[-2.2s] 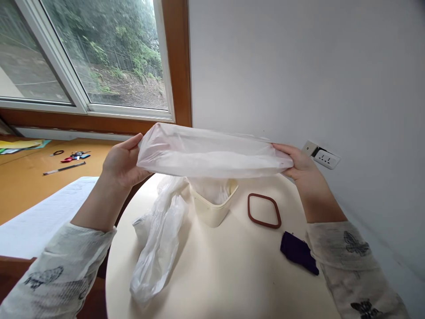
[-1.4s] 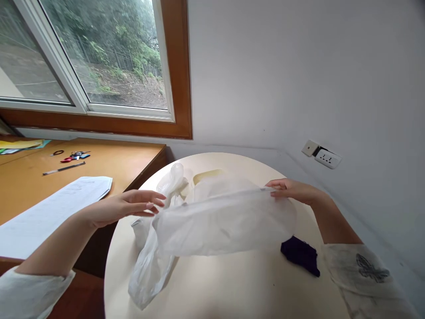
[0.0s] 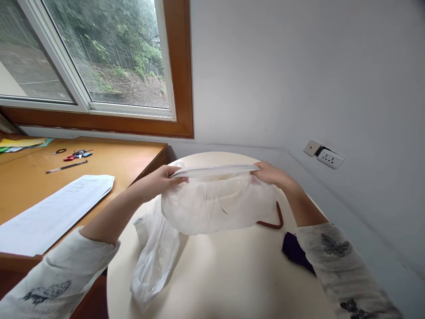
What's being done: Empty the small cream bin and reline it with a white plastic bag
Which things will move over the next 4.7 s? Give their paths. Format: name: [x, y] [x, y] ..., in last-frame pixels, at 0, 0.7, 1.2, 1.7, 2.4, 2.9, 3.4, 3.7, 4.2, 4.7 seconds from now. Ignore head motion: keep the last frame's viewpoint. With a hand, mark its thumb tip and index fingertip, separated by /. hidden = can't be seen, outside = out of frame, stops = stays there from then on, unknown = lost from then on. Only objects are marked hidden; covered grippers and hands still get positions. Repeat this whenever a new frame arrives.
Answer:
white plastic bin liner: [218, 200] [211, 199] [212, 195] [215, 199] [219, 207] [218, 212] [218, 210] [221, 210] stops
left hand: [188, 182]/[187, 182] [179, 165]/[181, 171] [190, 167]/[190, 172] unknown
right hand: [250, 175]/[255, 177] [230, 170]/[229, 173] [231, 167]/[237, 173] unknown

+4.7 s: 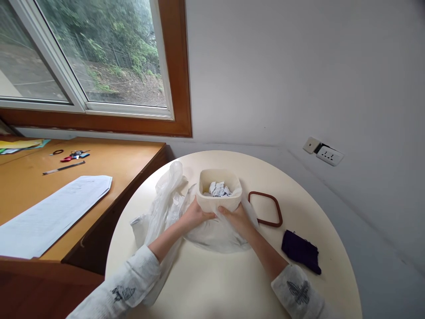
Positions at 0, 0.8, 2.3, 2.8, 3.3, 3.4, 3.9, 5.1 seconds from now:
white plastic bin liner: [218, 214] [224, 220] stops
brown bin rim ring: [265, 209] [265, 209] [223, 181] [224, 182] stops
left hand: [220, 214]/[214, 187] [215, 199]/[217, 184] [201, 215]/[202, 193] [209, 182]/[209, 168] [212, 183]/[211, 170] [213, 184]/[210, 170] [215, 193]/[212, 169] [218, 194]/[215, 170]
right hand: [219, 207]/[226, 187] [236, 207]/[237, 190] [236, 198]/[227, 196] [237, 199]/[229, 198] [239, 187]/[237, 173] [239, 185]/[239, 171] [238, 186]/[238, 170] [233, 174]/[230, 164]

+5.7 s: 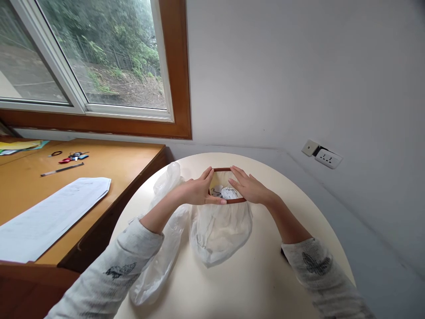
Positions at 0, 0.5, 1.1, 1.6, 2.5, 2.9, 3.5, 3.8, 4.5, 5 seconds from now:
white plastic bin liner: [222, 222] [222, 223] [225, 226] [217, 197] [208, 178] stops
small cream bin: [224, 204] [224, 206] [226, 213] [215, 183] [207, 168] stops
brown bin rim ring: [226, 185] [226, 186] [229, 194] [214, 168] [207, 156] stops
purple cloth: [284, 253] [284, 253] [284, 253] [284, 253] [213, 232] [198, 220] stops
crumpled white plastic bag: [161, 238] [161, 238] [161, 238] [161, 238] [146, 240] [152, 224] stops
left hand: [224, 202]/[217, 168] [221, 190]/[216, 178] [205, 205]/[215, 204] [218, 183]/[223, 178] [175, 220]/[167, 203] [174, 212]/[168, 199] [197, 291]/[206, 253] [200, 292]/[207, 256] [199, 291]/[207, 255] [200, 288]/[207, 255]
right hand: [231, 179]/[231, 167] [242, 171]/[239, 161] [244, 212]/[242, 208] [278, 230]/[273, 216] [208, 245]/[206, 223] [187, 230]/[190, 212] [238, 274]/[232, 244] [251, 287]/[245, 254] [250, 284]/[244, 253] [251, 281]/[243, 253]

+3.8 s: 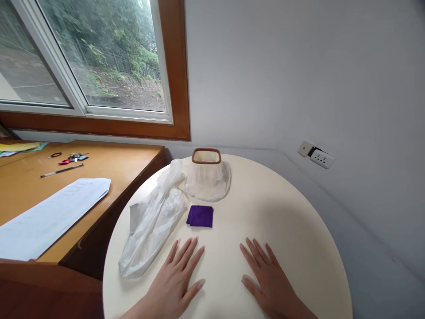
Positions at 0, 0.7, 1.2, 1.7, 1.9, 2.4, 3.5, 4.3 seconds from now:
white plastic bin liner: [207, 177] [207, 177] [207, 177] [207, 177] [207, 177] [220, 186] [234, 241] [231, 225]
small cream bin: [207, 167] [207, 167] [207, 167] [207, 167] [207, 167] [222, 175] [234, 224] [232, 211]
brown bin rim ring: [207, 156] [207, 156] [207, 156] [207, 156] [207, 156] [223, 162] [240, 197] [286, 205]
purple cloth: [200, 216] [200, 216] [200, 216] [200, 216] [198, 215] [191, 213] [190, 210] [190, 210]
left hand: [198, 282]/[206, 249] [198, 281]/[205, 248] [199, 278]/[206, 248] [204, 237]/[209, 233] [212, 236]/[215, 218] [206, 230]/[205, 216] [226, 234]/[222, 202] [224, 222]/[219, 209]
right hand: [247, 278]/[241, 247] [246, 275]/[240, 246] [247, 273]/[239, 247] [221, 181]/[216, 177] [207, 166]/[205, 160] [226, 171]/[226, 173] [254, 221]/[250, 222] [291, 228]/[287, 223]

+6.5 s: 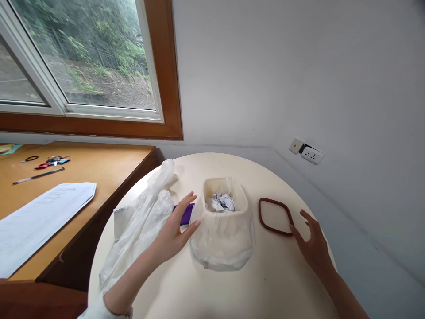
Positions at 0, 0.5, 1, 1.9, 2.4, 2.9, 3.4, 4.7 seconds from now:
white plastic bin liner: [223, 229] [223, 229] [224, 222] [220, 182] [224, 158] [226, 163] [217, 175] [218, 153]
left hand: [198, 220]/[198, 197] [189, 236]/[191, 236] [187, 249]/[191, 254] [155, 162]/[151, 165] [144, 131]/[146, 126] [172, 119]/[162, 109] [224, 136]/[224, 133] [209, 150]/[212, 146]
right hand: [293, 226]/[301, 211] [271, 233]/[264, 226] [265, 242]/[263, 246] [291, 162]/[292, 162] [301, 130]/[309, 137] [287, 118]/[298, 125] [230, 113]/[226, 112] [233, 139]/[235, 129]

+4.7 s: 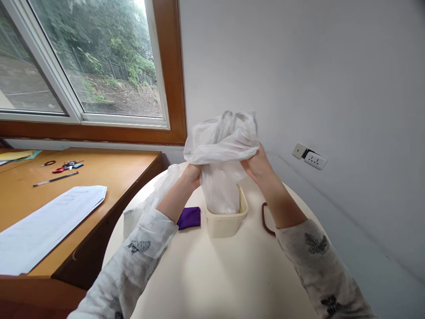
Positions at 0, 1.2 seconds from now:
small cream bin: [226, 218] [217, 216]
left hand: [213, 155]/[216, 151] [202, 129]/[210, 134]
right hand: [234, 146]/[236, 137] [225, 217]/[234, 216]

